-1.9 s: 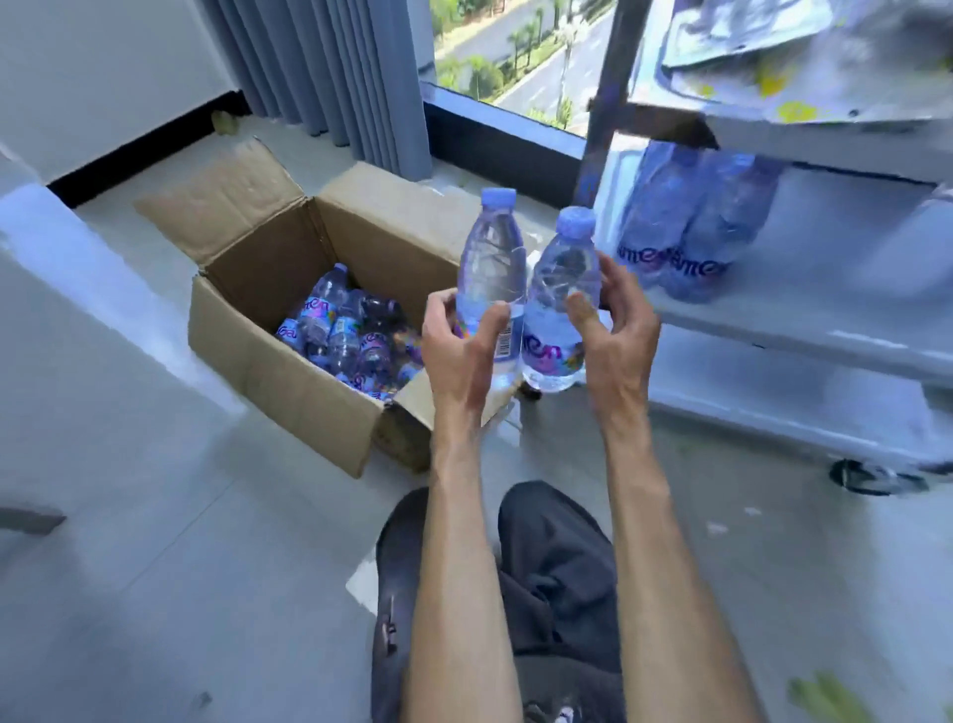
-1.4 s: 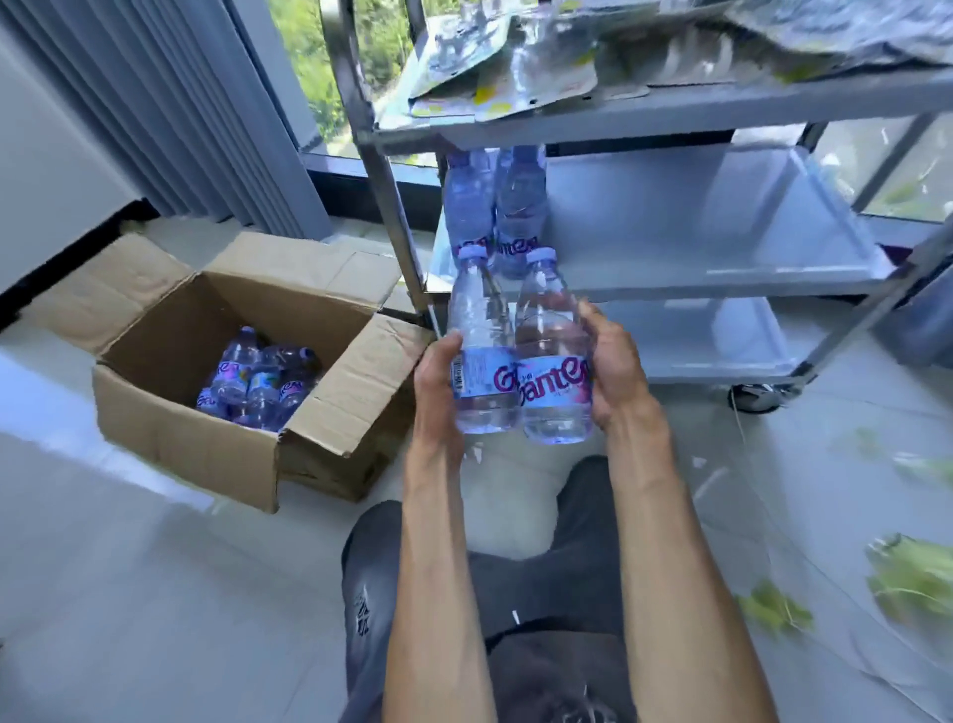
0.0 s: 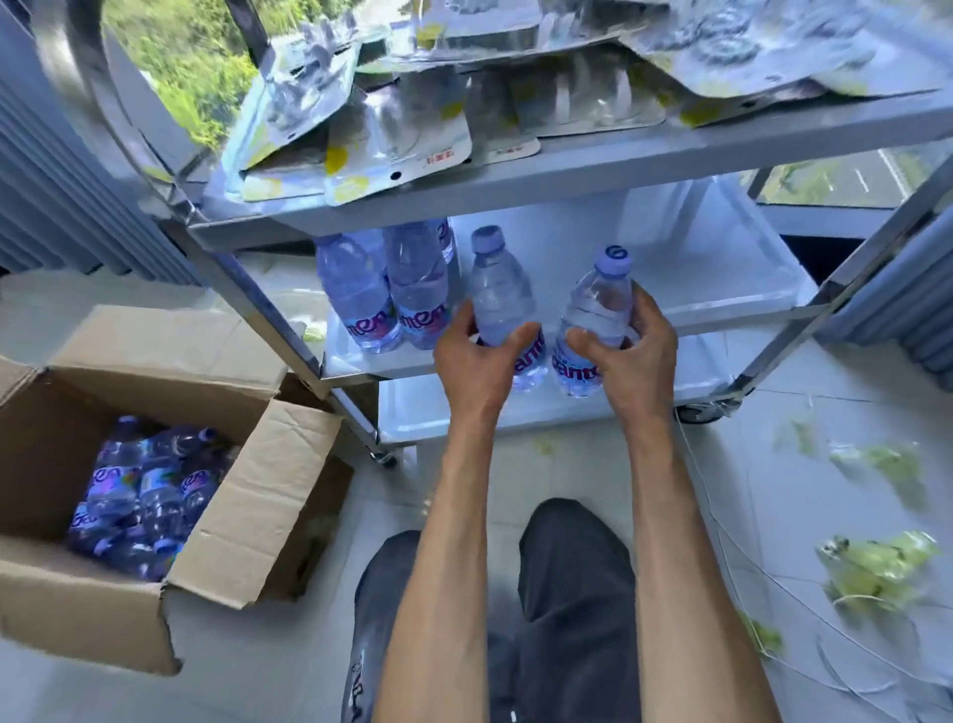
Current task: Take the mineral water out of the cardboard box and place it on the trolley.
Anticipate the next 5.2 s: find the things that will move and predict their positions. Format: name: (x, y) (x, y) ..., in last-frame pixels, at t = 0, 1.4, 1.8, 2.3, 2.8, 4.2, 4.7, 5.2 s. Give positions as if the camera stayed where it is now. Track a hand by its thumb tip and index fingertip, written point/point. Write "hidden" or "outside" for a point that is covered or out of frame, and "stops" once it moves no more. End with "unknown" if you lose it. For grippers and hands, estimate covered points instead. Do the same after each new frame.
clear Ganten water bottle: (506, 306) (460, 249) (460, 249) (460, 249) (460, 249) (484, 265) (485, 250) hidden
clear Ganten water bottle: (594, 323) (496, 277) (498, 273) (496, 273) (498, 272) (556, 248) (551, 249) (467, 264)
left hand: (532, 327)/(504, 307) (412, 303)/(339, 307) (409, 309)/(345, 305) (408, 309)/(347, 305) (403, 320)/(347, 308) (501, 305)/(466, 299) (482, 307)/(484, 301) (437, 290)/(343, 310)
right hand: (569, 337)/(595, 292) (480, 282)/(505, 238) (483, 274)/(510, 240) (482, 268)/(503, 252) (483, 267)/(507, 261) (553, 271)/(573, 240) (550, 287)/(568, 250) (457, 308)/(493, 261)

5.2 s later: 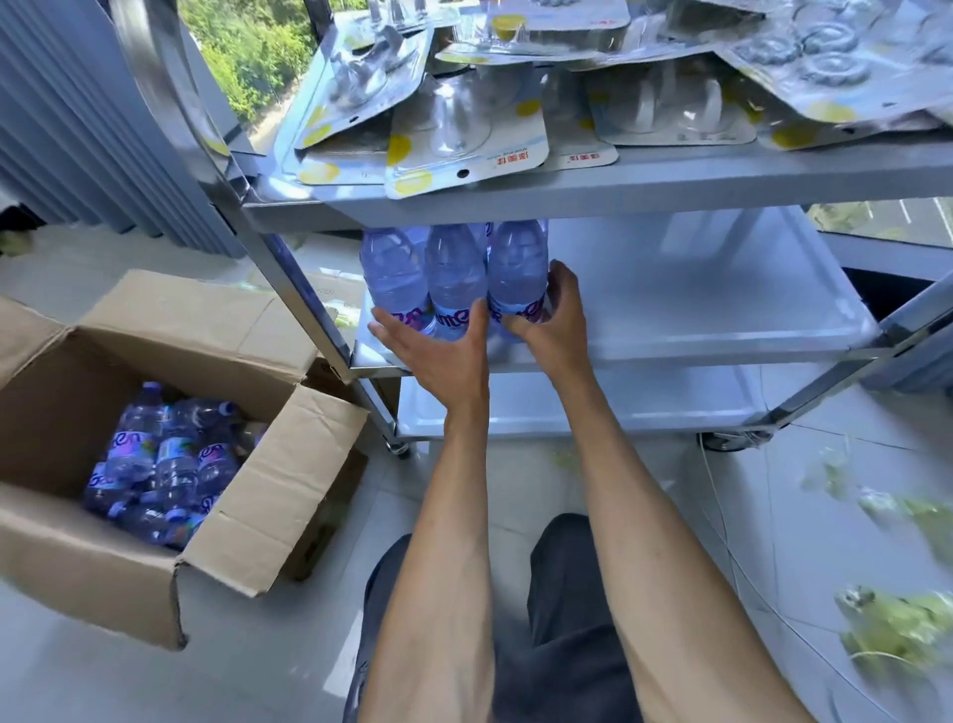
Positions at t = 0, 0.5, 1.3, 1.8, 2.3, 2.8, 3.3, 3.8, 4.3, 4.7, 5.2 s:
clear Ganten water bottle: (517, 273) (509, 255) (508, 239) stops
clear Ganten water bottle: hidden hidden hidden hidden hidden (212, 496) (219, 514) (145, 457) (170, 492) (344, 559) (303, 520)
clear Ganten water bottle: hidden hidden hidden hidden hidden hidden (234, 457) (79, 408) (119, 553) (389, 648) (415, 650)
left hand: (481, 295)/(380, 306) (476, 289)/(379, 296) (467, 300)/(378, 298) (330, 409)/(327, 398) (172, 459)/(166, 455) (209, 507)/(188, 535) (230, 493)/(205, 540) (116, 435)/(134, 474) (159, 489)/(142, 486) (308, 587)/(307, 527) (284, 559)/(284, 512)
right hand: (499, 315)/(540, 270) (491, 290)/(508, 249) (525, 296)/(540, 267) (459, 385)/(451, 372) (225, 416)/(217, 408) (258, 466)/(276, 454) (267, 496)/(275, 491) (162, 415)/(203, 391) (262, 423)/(324, 402) (510, 507)/(496, 467) (452, 538)/(429, 467)

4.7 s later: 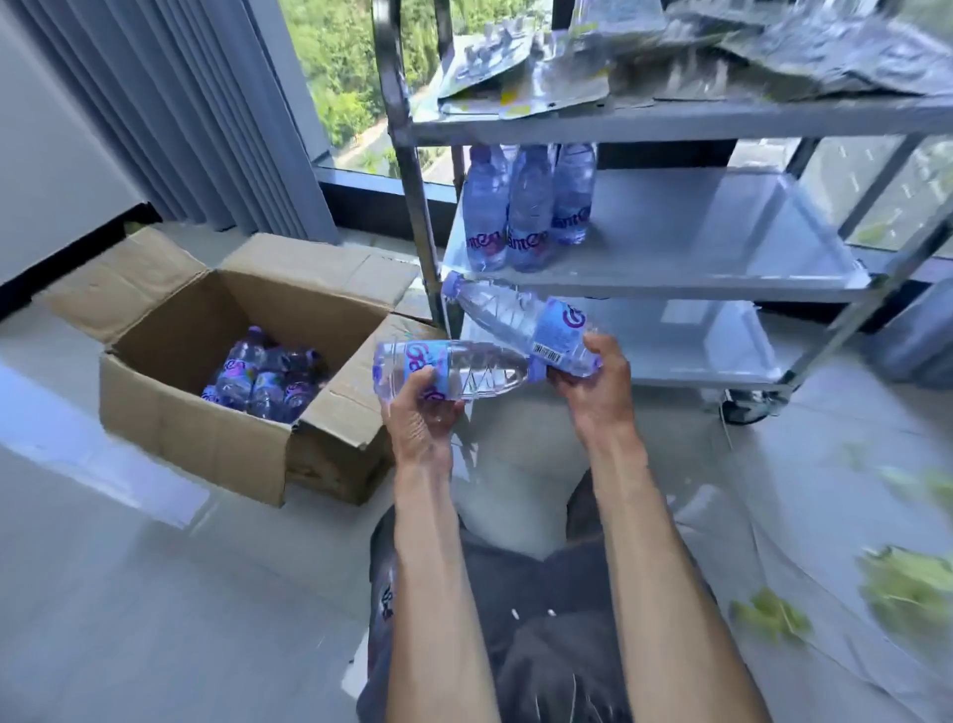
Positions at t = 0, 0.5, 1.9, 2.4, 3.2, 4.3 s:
clear Ganten water bottle: (454, 370) (435, 327) (522, 305) (527, 241) (584, 236) (617, 217)
clear Ganten water bottle: (524, 321) (539, 308) (590, 299) (590, 206) (576, 196) (576, 196)
left hand: (436, 370)/(424, 356) (425, 343)/(417, 330) (537, 316)/(512, 311) (549, 259)/(513, 249) (582, 248)/(582, 232) (510, 235)/(471, 229)
right hand: (577, 338)/(564, 322) (535, 351)/(514, 321) (583, 293)/(593, 299) (576, 217)/(597, 204) (577, 272)/(585, 239) (607, 259)/(625, 239)

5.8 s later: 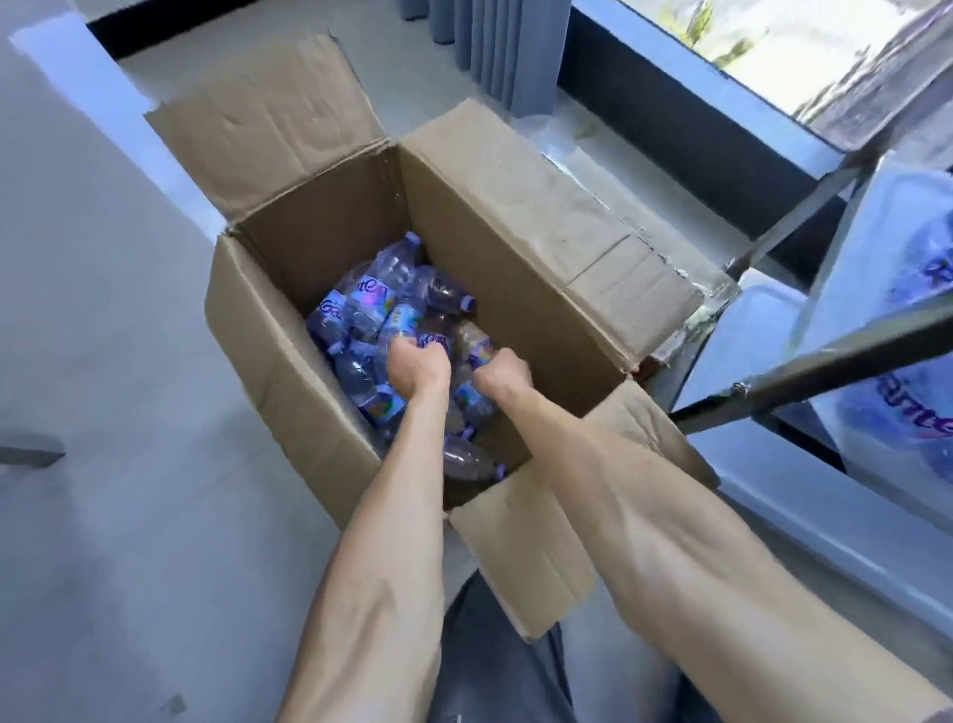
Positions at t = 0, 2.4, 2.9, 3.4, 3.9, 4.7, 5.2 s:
clear Ganten water bottle: (398, 328) hidden outside outside outside (949, 665) outside
right hand: (482, 377)/(490, 372) outside outside outside outside outside outside

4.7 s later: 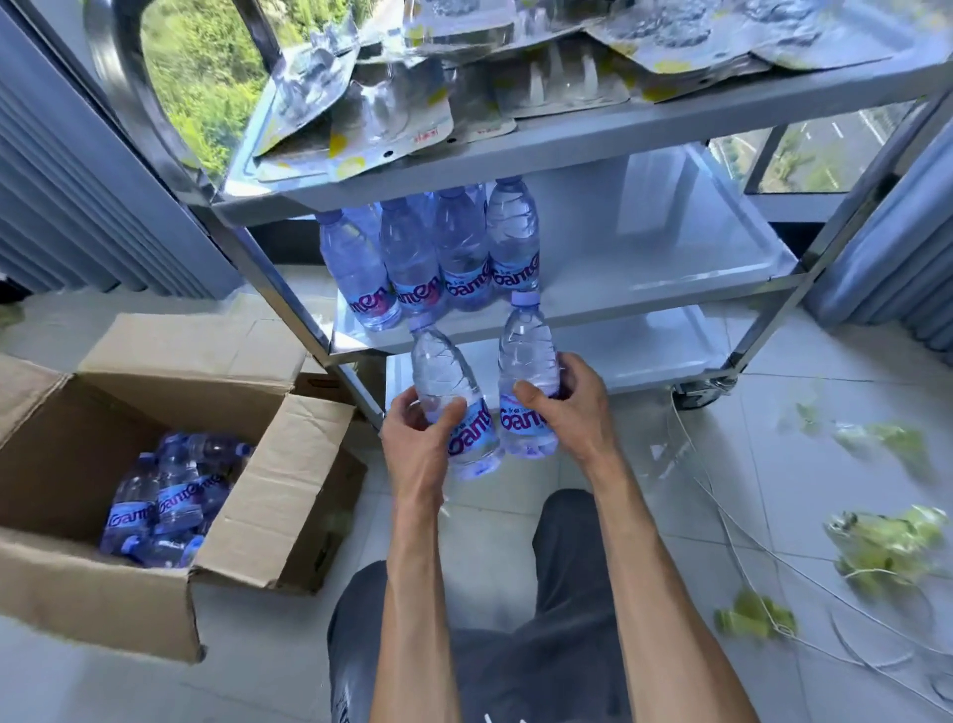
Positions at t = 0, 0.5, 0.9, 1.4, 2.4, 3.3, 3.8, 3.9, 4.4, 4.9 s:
clear Ganten water bottle: (451, 398) (445, 270) (445, 272) (440, 277) (442, 275) (436, 274) (449, 267) (455, 274) (568, 264) (567, 226)
clear Ganten water bottle: (527, 376) (524, 255) (520, 253) (520, 242) stops
left hand: (459, 402)/(436, 390) (469, 296)/(420, 280) (470, 293)/(422, 280) (469, 296)/(420, 285) (470, 292)/(420, 284) (462, 292)/(417, 284) (471, 293)/(425, 279) (475, 297)/(430, 279) (533, 285)/(518, 268) (512, 286)/(492, 289)
right hand: (513, 387)/(532, 367) (509, 284)/(535, 252) (508, 275)/(534, 243) (504, 265)/(534, 234) (517, 246)/(540, 219) (486, 259)/(521, 201) (501, 279)/(556, 226) (533, 297)/(559, 249) (547, 318)/(575, 277) (544, 264)/(579, 227)

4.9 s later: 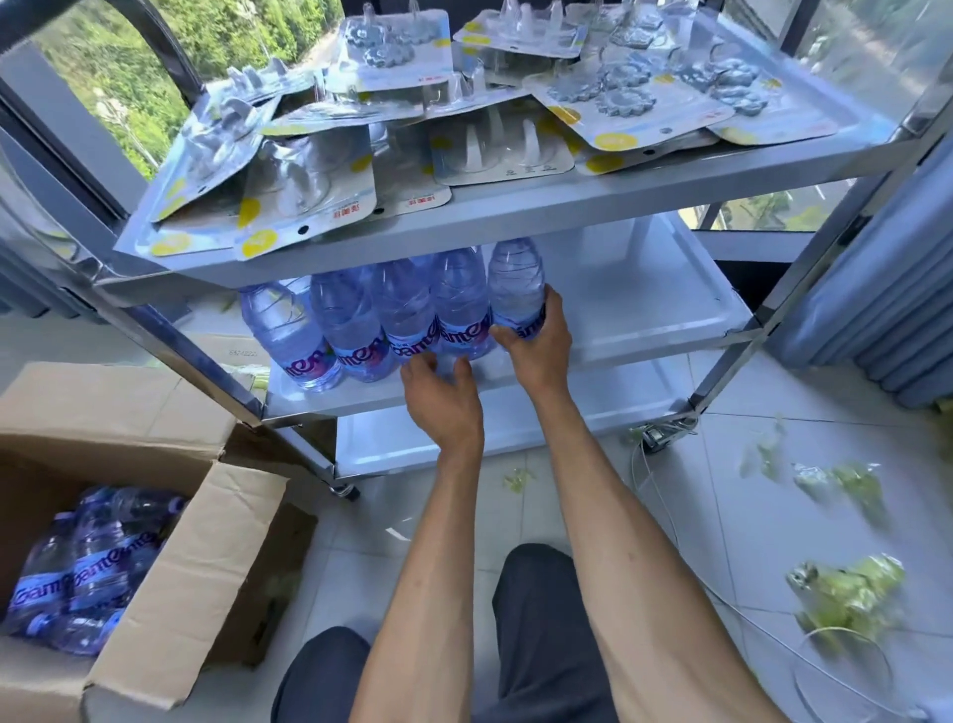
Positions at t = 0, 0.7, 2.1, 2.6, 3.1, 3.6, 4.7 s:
clear Ganten water bottle: hidden hidden (180, 615) (159, 610) (136, 605) outside (247, 641)
clear Ganten water bottle: hidden hidden (182, 549) (176, 550) (111, 529) (92, 488) (404, 605)
left hand: (459, 355)/(437, 357) (332, 432)/(325, 412) (176, 601)/(184, 615) unknown
right hand: (492, 332)/(529, 291) (460, 419)/(463, 396) (193, 559)/(210, 544) (182, 563)/(199, 531) (106, 531)/(133, 508) (93, 500)/(140, 460) (395, 643)/(375, 606)

